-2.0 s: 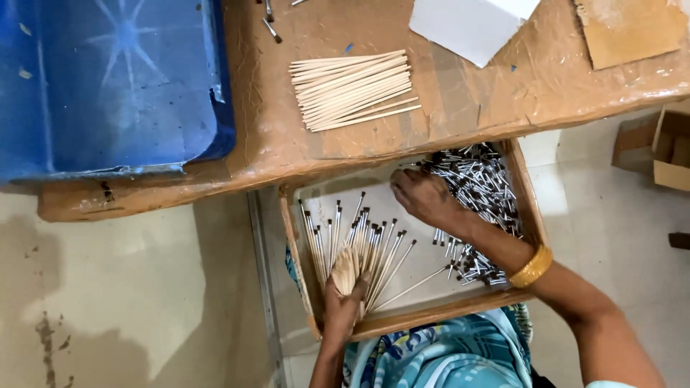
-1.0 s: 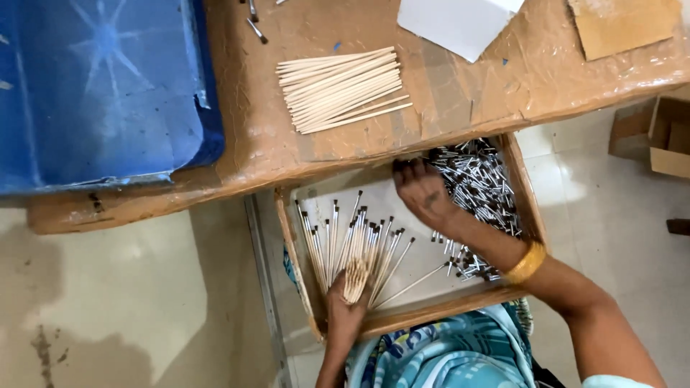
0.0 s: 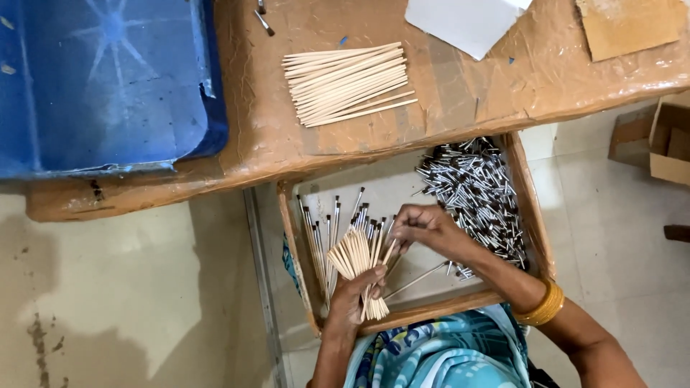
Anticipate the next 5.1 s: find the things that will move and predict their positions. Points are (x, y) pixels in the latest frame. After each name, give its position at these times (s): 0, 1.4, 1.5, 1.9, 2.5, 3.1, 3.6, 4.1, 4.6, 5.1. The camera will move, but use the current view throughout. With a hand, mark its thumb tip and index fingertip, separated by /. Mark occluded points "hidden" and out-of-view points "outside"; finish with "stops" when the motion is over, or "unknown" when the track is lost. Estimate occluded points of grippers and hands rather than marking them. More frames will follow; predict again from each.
bundle of wooden sticks: (357, 266) (354, 263) (370, 270) (344, 276) (356, 260) (355, 261) (361, 271) (348, 264) (367, 266) (390, 270)
left hand: (379, 270)/(378, 263) (378, 267)/(378, 261) (379, 274)/(380, 262) (361, 277)/(360, 274) (373, 260)/(376, 254) (379, 266)/(378, 259) (368, 280)/(359, 261) (368, 266)/(366, 258) (382, 268)/(374, 257) (382, 286)/(383, 260)
right hand: (399, 227)/(396, 232) (398, 228)/(397, 232) (405, 221)/(402, 226) (424, 180)/(421, 171) (404, 211)/(401, 217) (404, 226)/(401, 227) (412, 191)/(409, 183) (398, 197)/(399, 197) (399, 223)/(398, 229) (428, 182)/(428, 178)

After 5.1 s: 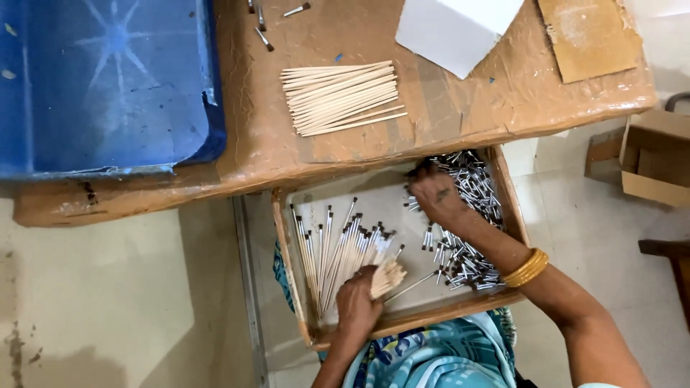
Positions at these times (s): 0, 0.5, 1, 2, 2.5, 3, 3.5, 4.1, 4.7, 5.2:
bundle of wooden sticks: (385, 279) (342, 270) (346, 276) (367, 276) (341, 279) (347, 274) (357, 270) (340, 270) (355, 275) (351, 280)
pile of assembled paintbrushes: (343, 257) (325, 246) stops
left hand: (377, 295)/(378, 269) (355, 276)/(352, 263) (364, 280)/(359, 272) (376, 278)/(374, 270) (360, 278)/(359, 269) (371, 276)/(370, 271) (373, 276)/(372, 271) (361, 272)/(362, 263) (376, 276)/(373, 266) (376, 278)/(376, 267)
right hand: (422, 193)/(422, 190) (421, 181)/(419, 170) (437, 194)/(428, 186) (387, 231)/(390, 237) (387, 213)/(388, 207) (393, 224)/(390, 228) (385, 236)/(385, 240) (387, 211)/(386, 211) (389, 229)/(388, 235) (401, 223)/(398, 227)

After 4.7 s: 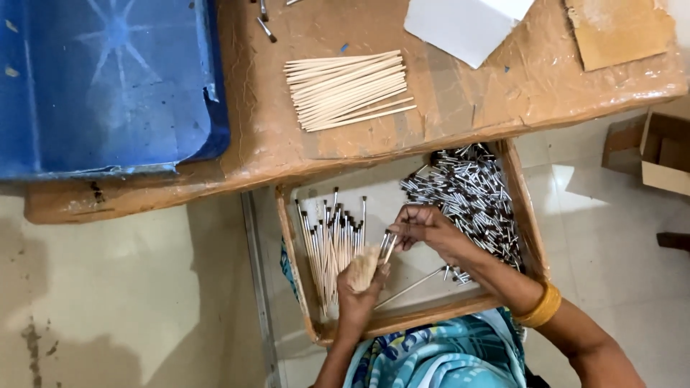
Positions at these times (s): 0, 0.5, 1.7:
bundle of wooden sticks: (362, 269) (358, 274) (346, 276)
left hand: (384, 271)/(380, 261) (383, 273)/(383, 261) (365, 276)/(366, 266)
right hand: (397, 224)/(396, 229) (410, 218)/(407, 221) (411, 189)/(411, 180)

